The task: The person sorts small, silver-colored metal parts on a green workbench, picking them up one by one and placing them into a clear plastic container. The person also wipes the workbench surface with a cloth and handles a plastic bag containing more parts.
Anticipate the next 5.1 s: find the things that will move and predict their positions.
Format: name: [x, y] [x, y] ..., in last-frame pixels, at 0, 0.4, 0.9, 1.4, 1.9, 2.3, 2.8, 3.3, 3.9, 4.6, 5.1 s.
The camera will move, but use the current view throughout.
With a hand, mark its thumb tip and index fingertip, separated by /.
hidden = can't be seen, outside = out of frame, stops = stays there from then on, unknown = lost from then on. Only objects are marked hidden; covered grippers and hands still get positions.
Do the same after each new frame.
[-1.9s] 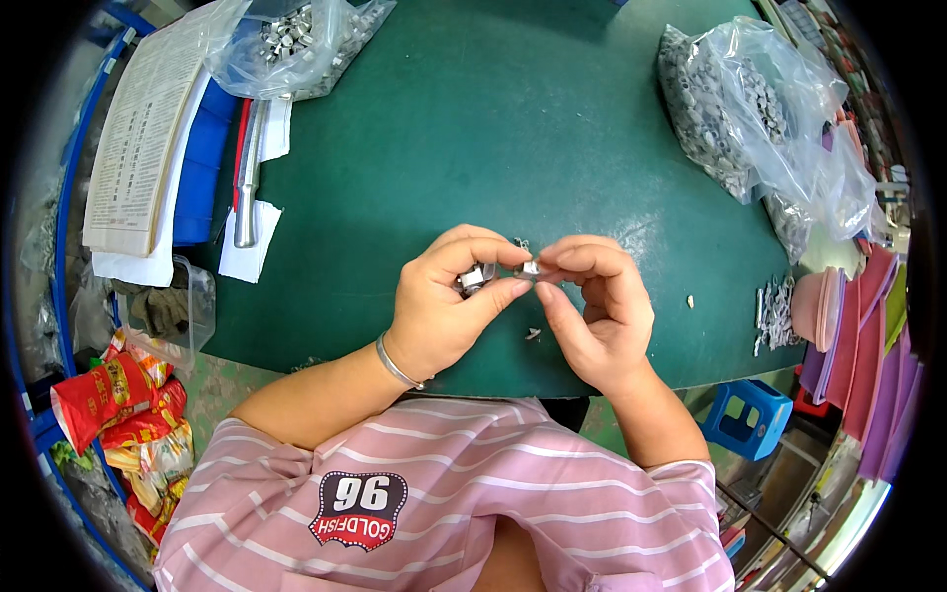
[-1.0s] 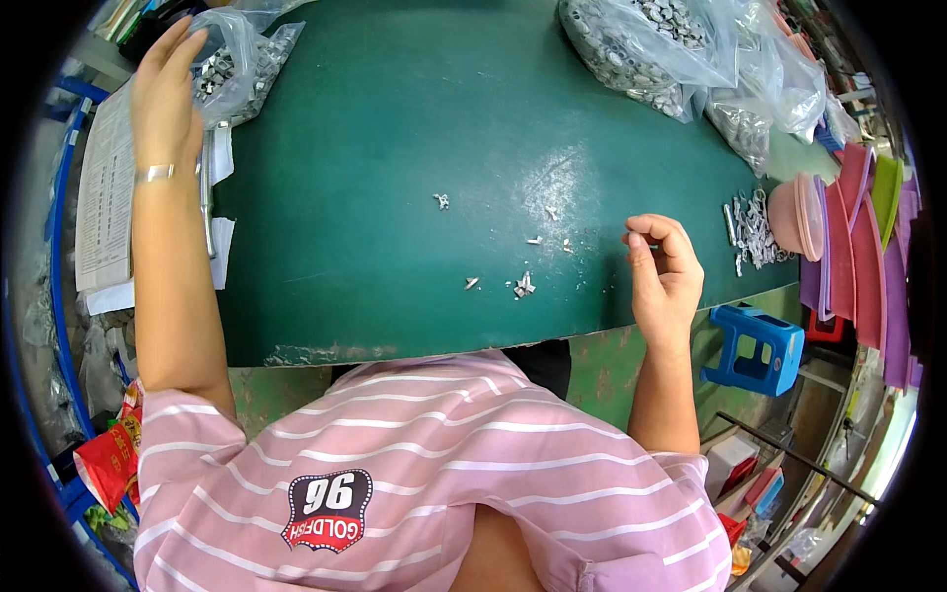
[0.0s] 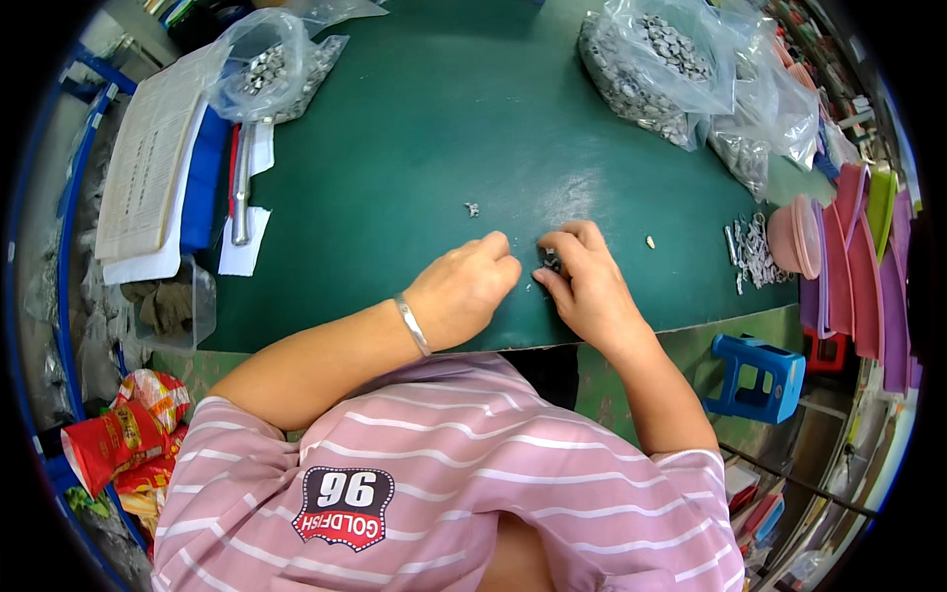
clear plastic container: [169, 308] [169, 308] [169, 308] [169, 308] [169, 308] [169, 308] [180, 343] [308, 318] [497, 246] [423, 201] [311, 273]
olive green cloth: [163, 305] [163, 305] [163, 305] [163, 305] [163, 305] [166, 319] [170, 332] [266, 293] [755, 199] [553, 190] [525, 167]
bunch of small metal scraps: [552, 262] [546, 264] [551, 254] [522, 213] [503, 153] hidden hidden hidden hidden hidden hidden
left hand: [499, 278]/[506, 273] [471, 219]/[475, 206] [478, 214]/[481, 207] [508, 180]/[510, 171] [475, 190]/[477, 154] [164, 296]/[154, 293] [150, 362]/[155, 364] [228, 291]/[255, 267] [410, 199]/[421, 211] [317, 176]/[352, 183] [203, 264]/[260, 244]
right hand: [544, 274]/[549, 248] [544, 277]/[548, 250] [558, 255]/[554, 243] [535, 166]/[510, 190] [502, 106]/[481, 118] outside [266, 268]/[248, 260] [300, 281]/[297, 265] [793, 198]/[772, 157] [590, 165]/[579, 137] [540, 155]/[528, 128]

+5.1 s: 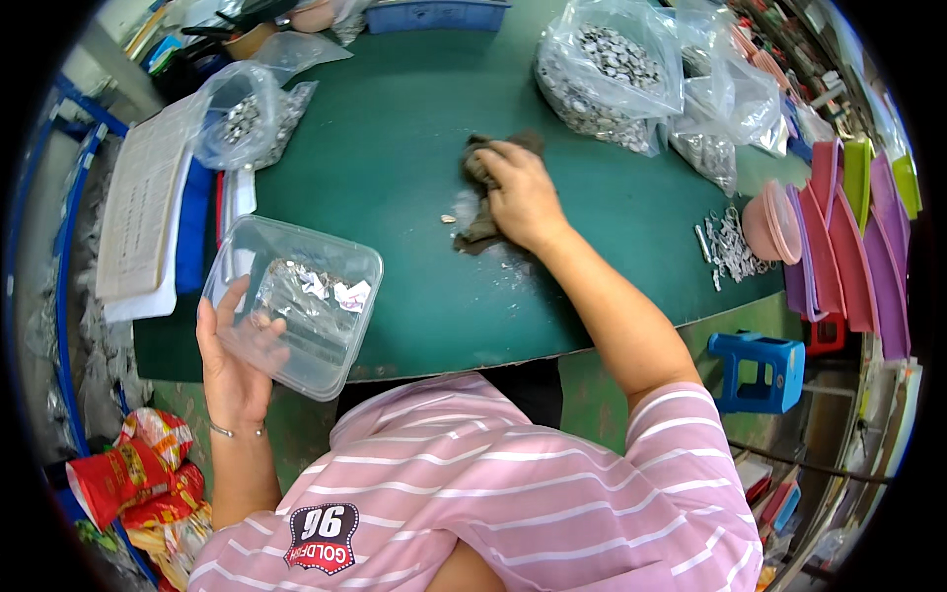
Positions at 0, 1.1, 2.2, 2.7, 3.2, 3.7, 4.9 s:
clear plastic container: [291, 306] [372, 399] [405, 392] [373, 395] [372, 396] [366, 396] [323, 411]
olive green cloth: [488, 192] [366, 326] [416, 218] [407, 204] [393, 273] [390, 322] [388, 54]
left hand: [197, 301]/[247, 282] [354, 412]/[324, 375] [369, 415]/[347, 372] [347, 426]/[324, 380] [347, 424]/[322, 380] [347, 428]/[324, 384] [296, 443]/[280, 400]
right hand: [501, 180]/[488, 155] [398, 348]/[358, 316] [431, 203]/[406, 176] [417, 184]/[379, 174] [411, 251]/[370, 238] [400, 327]/[358, 296] [398, 47]/[385, 37]

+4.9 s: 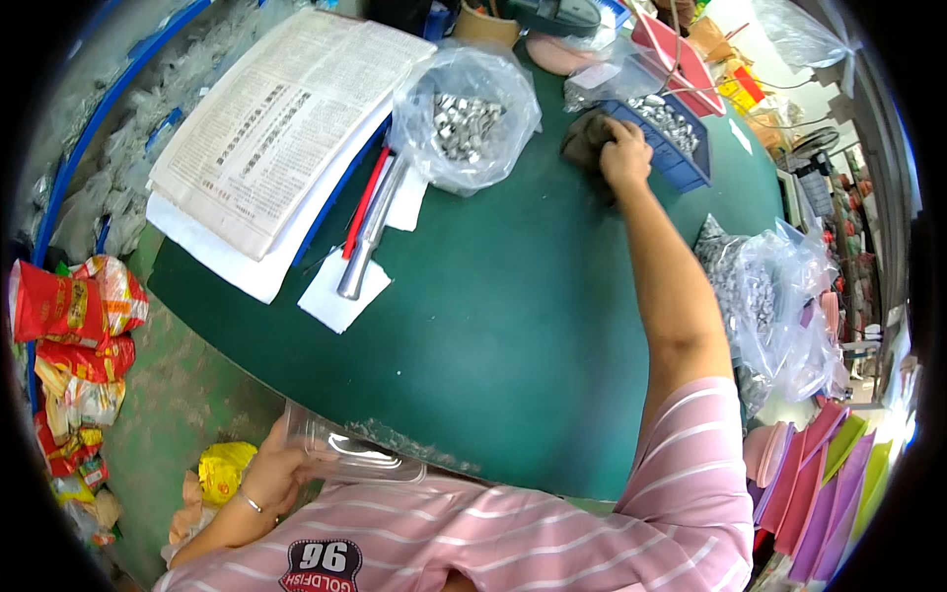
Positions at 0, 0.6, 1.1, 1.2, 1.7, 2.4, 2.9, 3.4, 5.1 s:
clear plastic container: [355, 448] [363, 435] [364, 436] [367, 436] [389, 447] [343, 433] [315, 447] [341, 436] [210, 301]
olive green cloth: [590, 145] [419, 350] [674, 317] [606, 310] [507, 269] [301, 365] [217, 384] [586, 214] [208, 306]
left hand: [306, 461]/[300, 403] [311, 458]/[301, 406] [314, 466]/[302, 408] [320, 463]/[309, 407] [339, 461]/[327, 405] [300, 444]/[290, 397] [267, 451]/[266, 404] [302, 450]/[302, 396] [144, 331]/[156, 320]
right hand: [605, 148]/[598, 127] [422, 376]/[390, 356] [655, 332]/[666, 312] [614, 347]/[619, 319] [518, 295]/[515, 275] [309, 414]/[272, 387] [237, 416]/[200, 407] [608, 237]/[625, 220] [427, 395]/[411, 381]

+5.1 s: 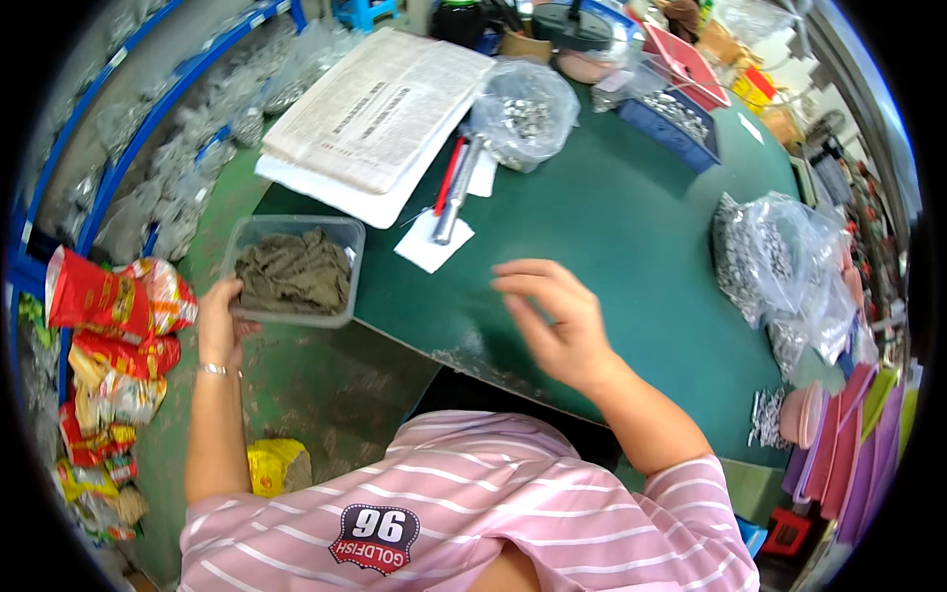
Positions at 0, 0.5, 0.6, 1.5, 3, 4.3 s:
clear plastic container: [293, 269] [300, 232] stops
olive green cloth: [293, 271] [306, 231] stops
small plastic bag of metal parts: [524, 114] [524, 114] [524, 114] [729, 290] [785, 370] hidden
large plastic bag of metal parts: [762, 259] [762, 259] [762, 259] [762, 259] [819, 288] [691, 325]
left hand: [229, 284]/[241, 278] [407, 175]/[405, 154] [503, 141]/[495, 147] [721, 192]/[691, 215] [800, 224]/[795, 254] [592, 282]/[597, 296]
right hand: [515, 300]/[503, 285] [617, 164]/[611, 163] [575, 117]/[573, 124] [830, 308]/[818, 328] [834, 301]/[821, 330] [731, 292]/[710, 309]

